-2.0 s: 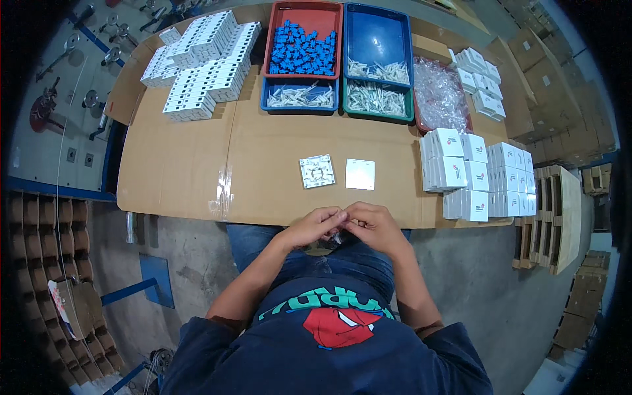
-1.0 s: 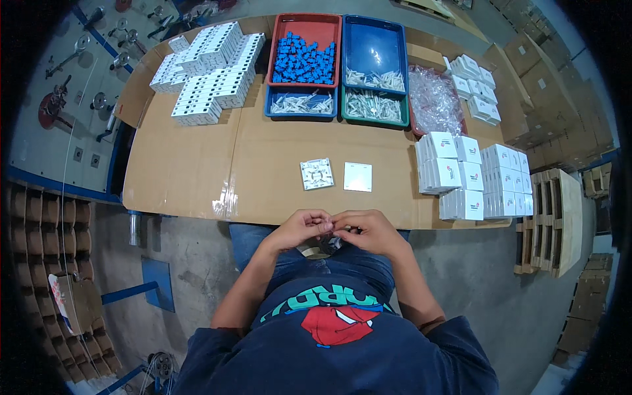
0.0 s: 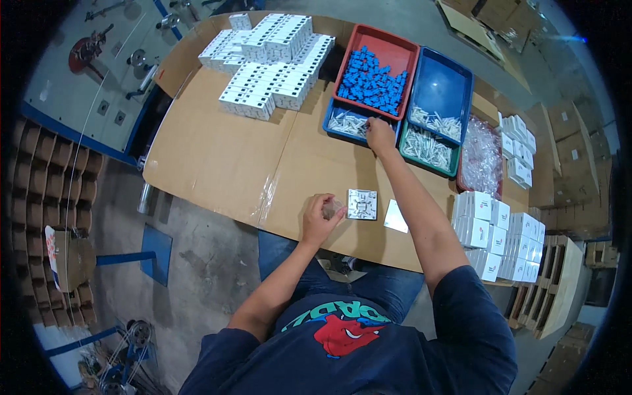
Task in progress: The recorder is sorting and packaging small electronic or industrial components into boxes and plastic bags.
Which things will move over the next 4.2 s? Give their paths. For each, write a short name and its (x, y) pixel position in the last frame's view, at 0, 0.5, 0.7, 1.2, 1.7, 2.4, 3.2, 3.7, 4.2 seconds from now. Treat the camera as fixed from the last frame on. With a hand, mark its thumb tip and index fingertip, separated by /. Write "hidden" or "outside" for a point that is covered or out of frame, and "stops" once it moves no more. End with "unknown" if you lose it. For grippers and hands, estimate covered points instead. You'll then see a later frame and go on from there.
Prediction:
small white plastic pin: hidden (363, 186) (353, 203) hidden hidden hidden hidden hidden hidden
small white plastic pin: hidden hidden hidden hidden hidden (425, 109) (359, 202) (359, 202) hidden
right hand: (370, 129)/(369, 124) (360, 186)/(359, 181) (352, 205)/(353, 201) (361, 199)/(361, 196) (424, 126)/(424, 123) (425, 109)/(427, 110) (357, 202)/(358, 200) (361, 203)/(360, 201) (424, 155)/(423, 151)

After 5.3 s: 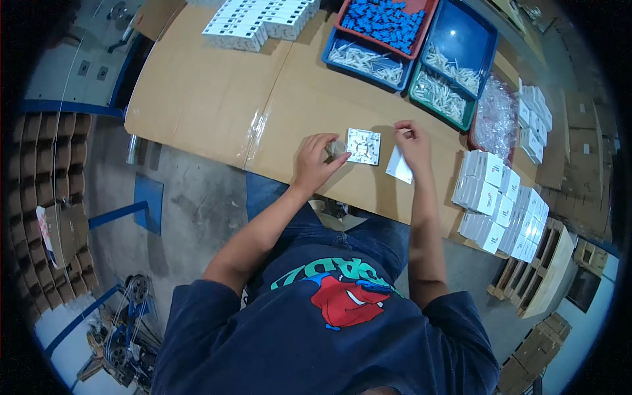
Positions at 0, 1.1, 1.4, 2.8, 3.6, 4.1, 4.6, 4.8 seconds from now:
small clear plastic bag: (336, 149) (330, 150) (329, 148) (332, 149) (328, 141) (392, 131) (388, 136) (386, 139)
small white plastic pin: hidden hidden hidden (379, 103) (358, 152) hidden hidden hidden
left hand: (344, 154)/(334, 137) (341, 153)/(331, 138) (340, 151)/(329, 137) (346, 153)/(332, 138) (341, 142)/(332, 130) (369, 155)/(370, 126) (373, 153)/(373, 136) (374, 154)/(376, 139)
right hand: (397, 131)/(398, 126) (372, 144)/(369, 141) (391, 118)/(389, 114) (379, 101)/(383, 95) (353, 153)/(354, 143) (390, 148)/(386, 141) stops

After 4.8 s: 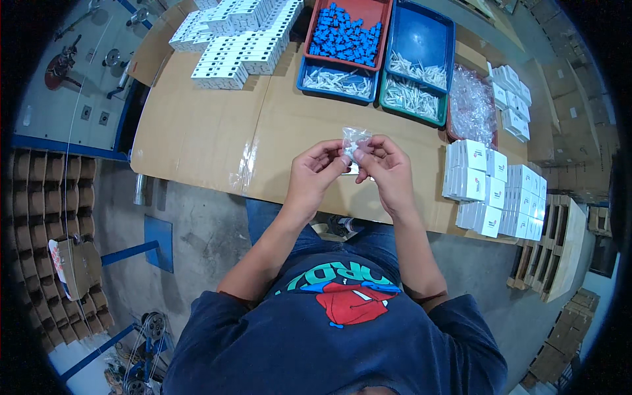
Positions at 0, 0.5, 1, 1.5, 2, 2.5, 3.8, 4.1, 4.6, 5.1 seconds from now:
small clear plastic bag: (354, 143) (349, 143) (344, 144) (343, 146) (345, 147) (348, 141) (350, 141) (344, 142) stops
left hand: (346, 158)/(347, 145) (343, 157)/(341, 145) (336, 156)/(335, 147) (339, 155)/(333, 138) (342, 155)/(340, 140) (344, 154)/(339, 137) (338, 155)/(335, 144) stops

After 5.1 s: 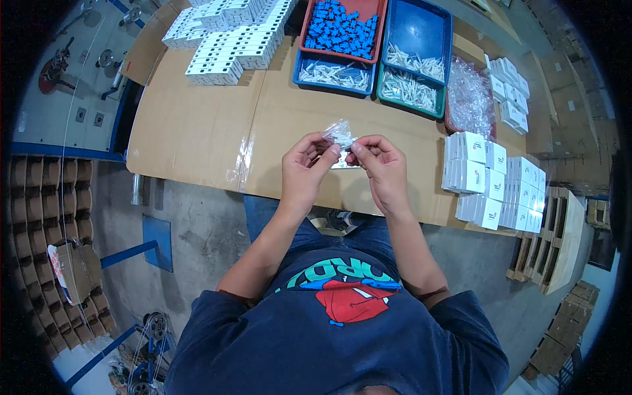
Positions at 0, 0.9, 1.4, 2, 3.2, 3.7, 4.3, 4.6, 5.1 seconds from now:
right hand: (356, 147)/(354, 142) (345, 159)/(348, 142) (349, 153)/(348, 139) (348, 154)/(346, 142) (349, 156)/(349, 149) (347, 146)/(343, 126) (349, 137)/(346, 125) (346, 146)/(346, 128) (347, 144)/(349, 129)

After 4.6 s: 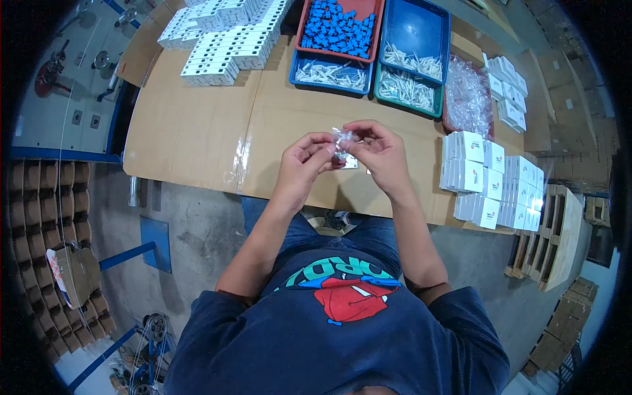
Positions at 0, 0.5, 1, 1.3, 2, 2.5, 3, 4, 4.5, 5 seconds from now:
small clear plastic bag: (343, 144) (341, 142) (337, 143) (337, 139) (334, 142) stops
right hand: (344, 147)/(344, 129) (345, 146)/(347, 130) (342, 149)/(343, 129) (345, 146)/(348, 126) (340, 150)/(345, 123) (334, 158)/(337, 128) (338, 151)/(342, 125) stops

